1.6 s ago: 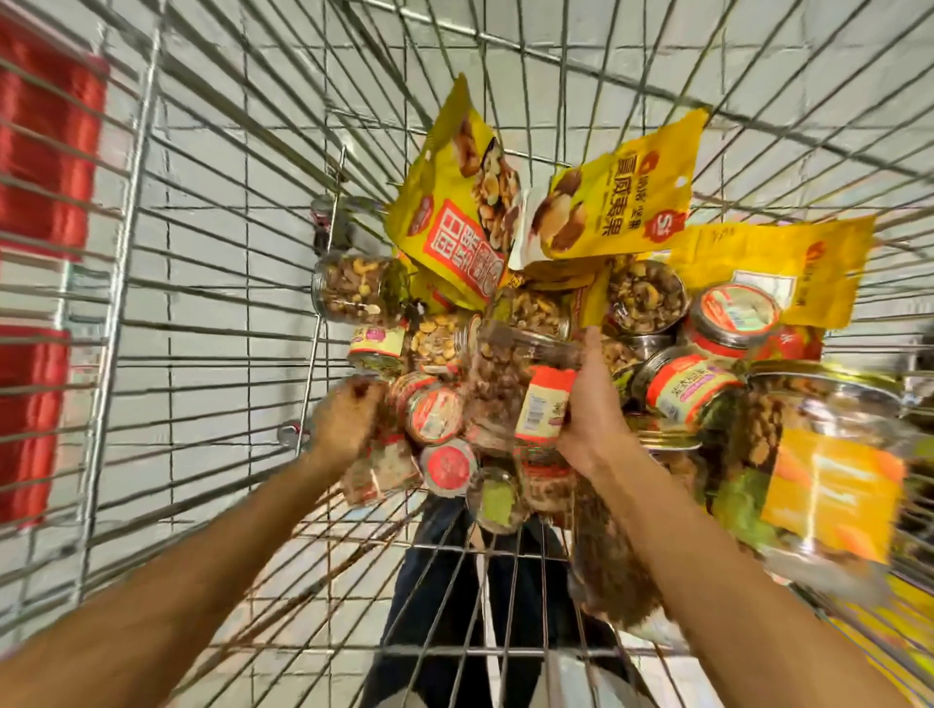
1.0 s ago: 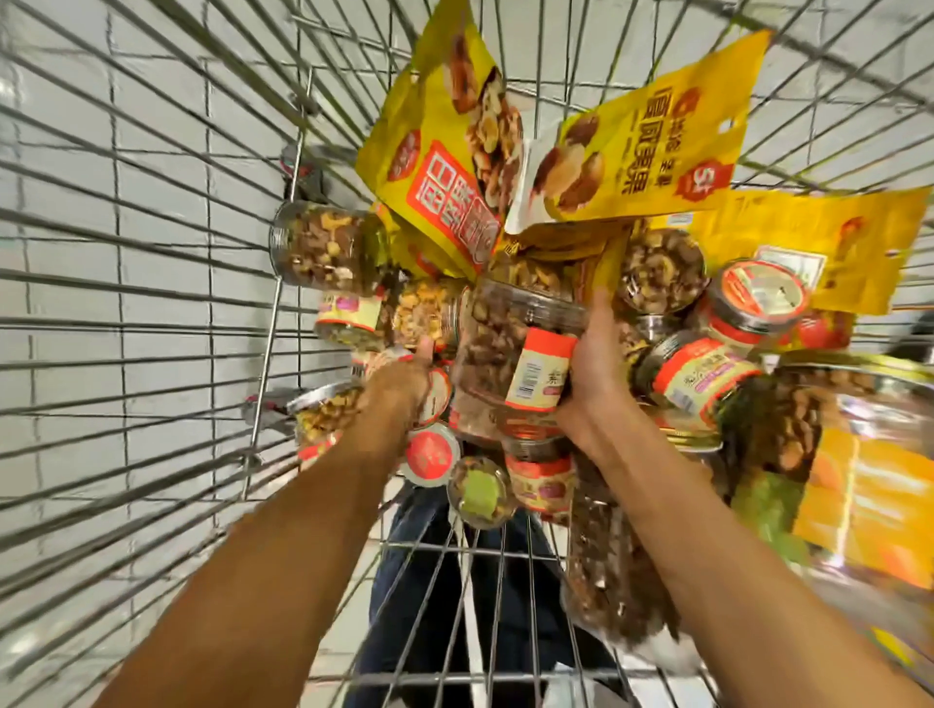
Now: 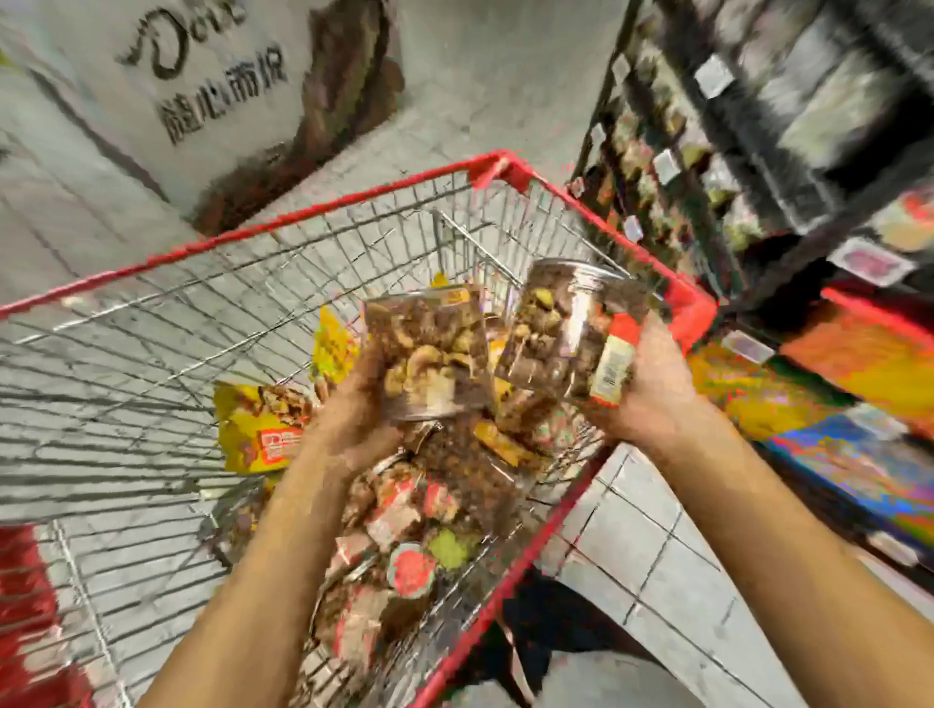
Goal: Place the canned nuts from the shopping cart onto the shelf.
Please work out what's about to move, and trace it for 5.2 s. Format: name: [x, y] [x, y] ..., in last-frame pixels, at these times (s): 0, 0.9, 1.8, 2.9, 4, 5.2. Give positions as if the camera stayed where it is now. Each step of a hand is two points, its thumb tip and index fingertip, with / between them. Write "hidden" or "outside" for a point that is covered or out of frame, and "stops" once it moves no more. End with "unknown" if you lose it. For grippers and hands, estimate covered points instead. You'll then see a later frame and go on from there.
small cashew jar with red and yellow label: [575, 333] outside outside outside outside outside
small cashew jar with red and yellow label: [429, 353] outside outside outside outside outside
left hand: [381, 363]/[439, 359] outside outside outside outside outside
right hand: [605, 293]/[560, 302] outside outside outside outside outside

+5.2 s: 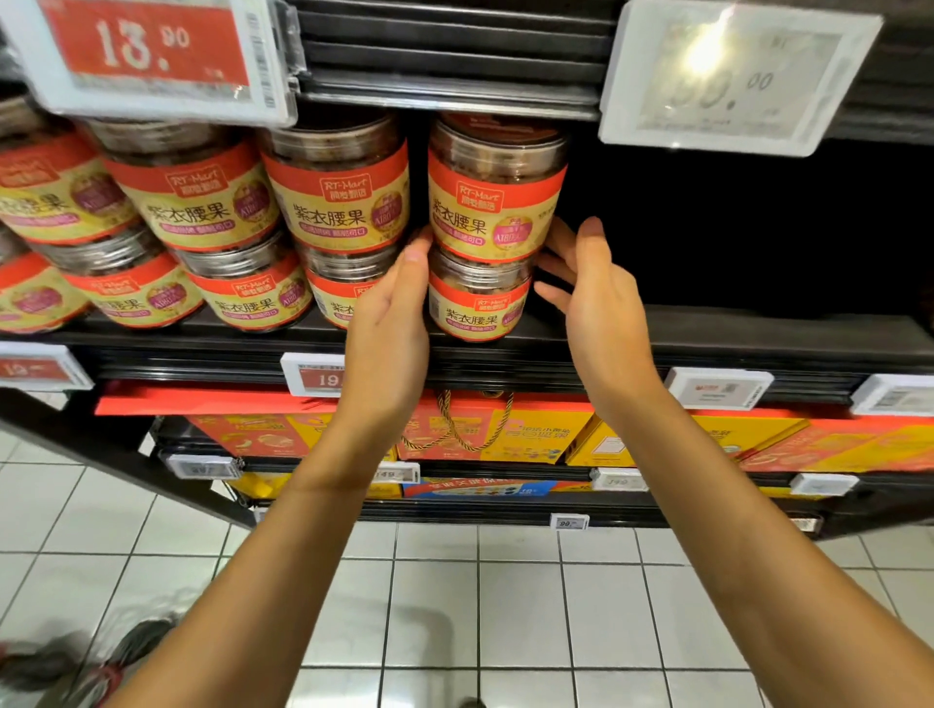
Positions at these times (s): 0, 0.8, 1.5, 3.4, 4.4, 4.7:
left hand: [420, 246]/[438, 209] [440, 268]/[441, 225] outside unknown
right hand: [580, 226]/[528, 225] [570, 205]/[522, 215] [213, 552]/[142, 578] outside unknown

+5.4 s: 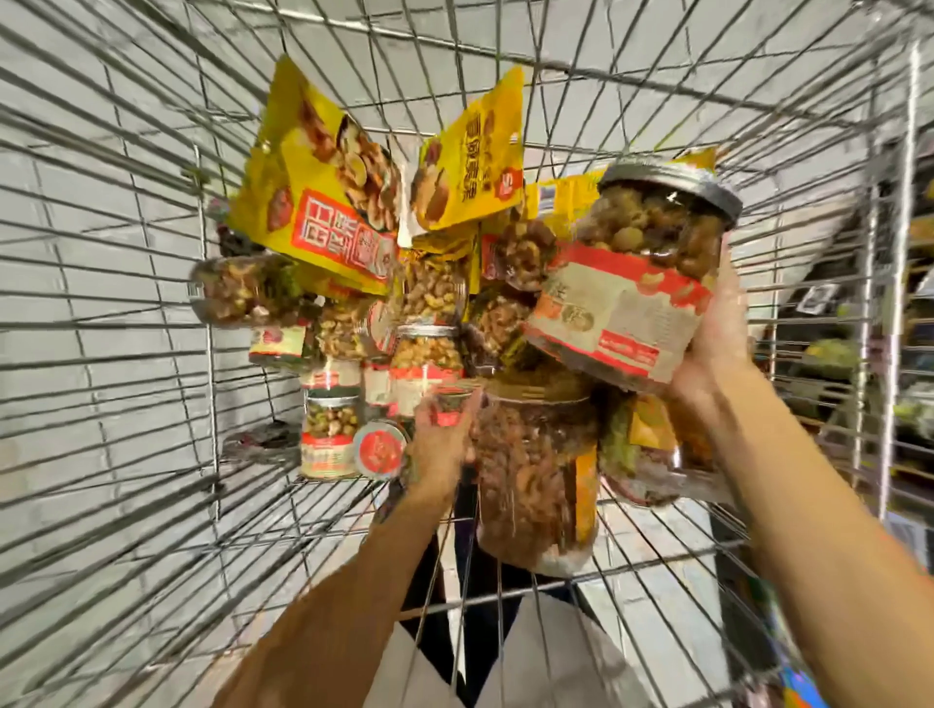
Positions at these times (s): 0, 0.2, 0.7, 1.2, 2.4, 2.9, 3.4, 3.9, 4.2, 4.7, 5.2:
silver-lidded jar of coated peanuts: [633, 277] [641, 272] [840, 383] hidden outside outside outside outside hidden hidden hidden
small cashew jar with red and yellow label: [454, 409] [433, 401] [462, 318] outside outside outside outside outside stops
left hand: [487, 393]/[445, 395] [413, 369]/[435, 393] [412, 224]/[522, 334] unknown
right hand: [709, 237]/[620, 241] [716, 231]/[632, 238] outside/[849, 339] unknown

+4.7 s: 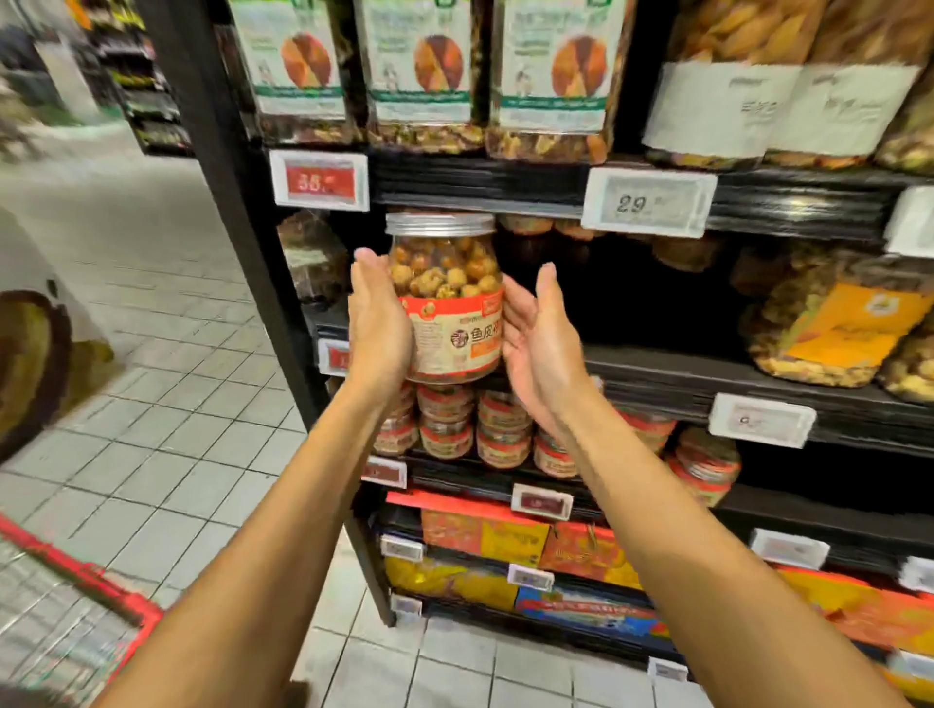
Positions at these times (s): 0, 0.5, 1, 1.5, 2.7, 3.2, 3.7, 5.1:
silver-lidded jar of coated peanuts: [445, 296] [368, 282] [362, 275] [337, 289] hidden hidden hidden hidden
left hand: [352, 245]/[395, 256] [290, 268]/[325, 272] [304, 276]/[330, 267] [139, 540]/[211, 531] outside unknown
right hand: [529, 274]/[479, 283] [447, 260]/[420, 271] [433, 281]/[414, 288] [319, 438]/[279, 467] outside unknown

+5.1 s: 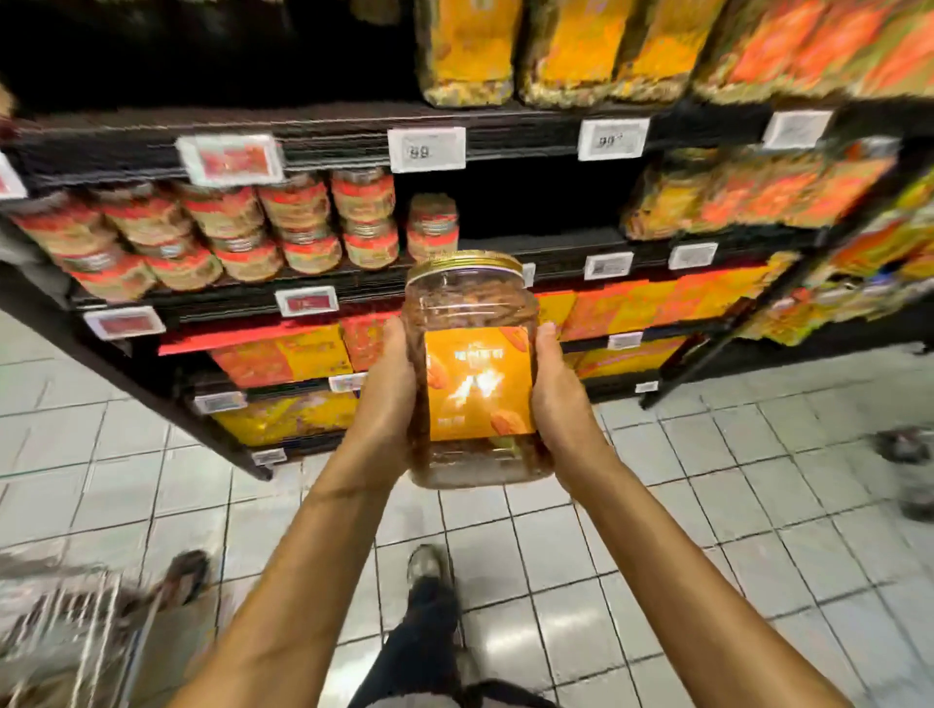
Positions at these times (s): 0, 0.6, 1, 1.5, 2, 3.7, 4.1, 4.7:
large gold-lidded almond jar with orange label: [476, 371] [594, 250] [596, 226] [584, 201] [604, 201] hidden hidden hidden
left hand: [403, 308]/[470, 336] [552, 203]/[588, 221] [561, 180]/[588, 195] [537, 175]/[553, 181] [568, 184]/[595, 191] outside outside unknown
right hand: [540, 318]/[495, 335] [651, 212]/[610, 229] [637, 185]/[613, 207] [630, 201]/[608, 207] [646, 227]/[630, 215] outside unknown

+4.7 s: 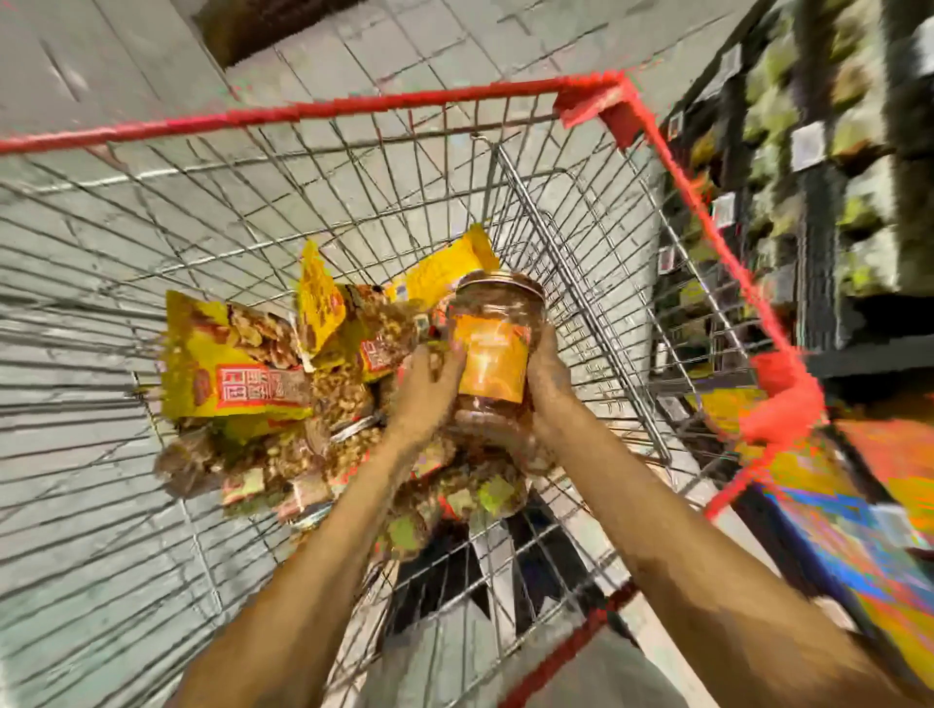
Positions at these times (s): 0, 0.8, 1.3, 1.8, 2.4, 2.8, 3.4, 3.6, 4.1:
large gold-lidded almond jar with orange label: [730, 533] outside outside outside outside outside outside outside hidden

